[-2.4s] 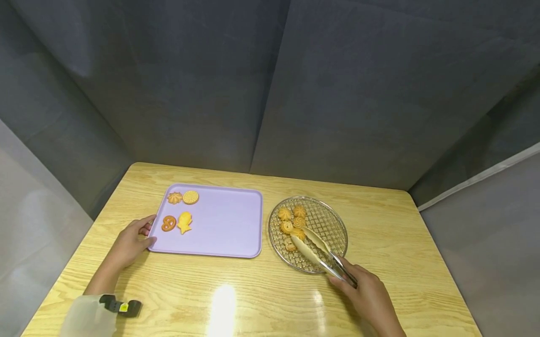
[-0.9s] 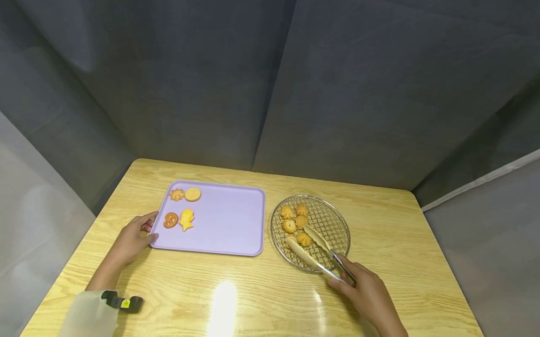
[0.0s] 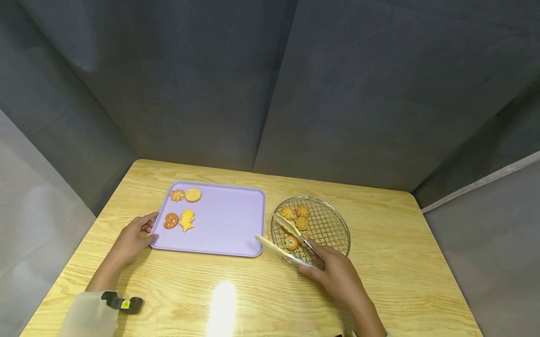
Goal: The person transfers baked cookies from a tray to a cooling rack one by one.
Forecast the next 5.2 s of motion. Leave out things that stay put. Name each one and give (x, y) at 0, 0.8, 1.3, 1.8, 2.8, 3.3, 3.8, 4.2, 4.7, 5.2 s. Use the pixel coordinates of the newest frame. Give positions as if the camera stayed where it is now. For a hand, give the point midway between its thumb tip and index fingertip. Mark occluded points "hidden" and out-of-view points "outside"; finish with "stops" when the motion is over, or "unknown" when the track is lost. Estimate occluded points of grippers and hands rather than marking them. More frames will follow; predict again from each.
metal tongs with cream tips: (290, 245) (263, 234) (247, 232) (235, 233) (216, 232) (210, 226) (215, 229) (219, 233) (230, 236) (246, 234)
yellow fish-shaped cookie: (186, 220) (186, 220) (186, 220) (186, 220) (186, 220) (186, 220) (194, 221) (198, 224) (209, 224) (227, 221)
right hand: (310, 251) (283, 239) (267, 236) (256, 235) (236, 231) (230, 226) (234, 228) (238, 232) (249, 235) (266, 237)

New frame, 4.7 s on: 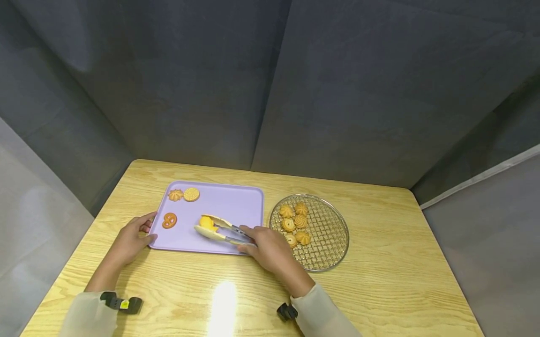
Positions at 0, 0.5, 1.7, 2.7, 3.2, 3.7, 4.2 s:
metal tongs with cream tips: (229, 235) (245, 233) (302, 229) (333, 224) (333, 223) (322, 222) (302, 220)
yellow fish-shaped cookie: (208, 224) (226, 220) (288, 211) (321, 206) (316, 211) stops
right hand: (248, 234) (264, 236) (320, 235) (347, 229) (348, 228) (337, 227) (318, 226)

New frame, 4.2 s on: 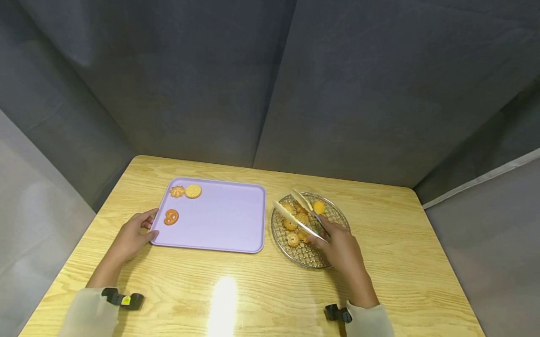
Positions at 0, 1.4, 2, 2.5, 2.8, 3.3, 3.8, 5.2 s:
metal tongs with cream tips: (305, 218) (248, 218) (234, 212) (225, 209) (220, 205) (214, 199) (214, 199) (249, 214)
round flat yellow cookie: (193, 191) (193, 191) (193, 191) (193, 191) (193, 191) (193, 191) (194, 190) (226, 200)
right hand: (320, 224) (266, 220) (252, 214) (244, 209) (238, 205) (232, 200) (232, 200) (267, 218)

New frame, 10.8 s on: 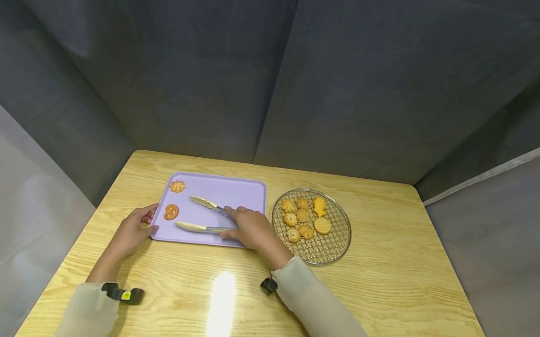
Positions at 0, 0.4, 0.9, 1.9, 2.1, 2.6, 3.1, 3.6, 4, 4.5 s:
metal tongs with cream tips: (212, 219) (203, 216) (197, 212) (214, 218) (220, 219) (240, 226) (270, 233) (304, 247) (325, 261) (331, 269)
brown pretzel-shaped cookie: (171, 212) (171, 212) (174, 206) (187, 209) (192, 208) (209, 211) (242, 215) (278, 224) (299, 235) (304, 244)
right hand: (232, 219) (223, 215) (217, 212) (234, 219) (240, 221) (259, 228) (290, 238) (322, 253) (341, 266) (347, 275)

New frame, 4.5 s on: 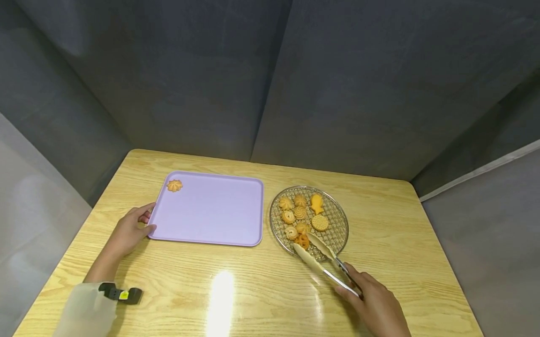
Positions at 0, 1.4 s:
metal tongs with cream tips: (329, 266) (286, 241)
right hand: (345, 272) (308, 244)

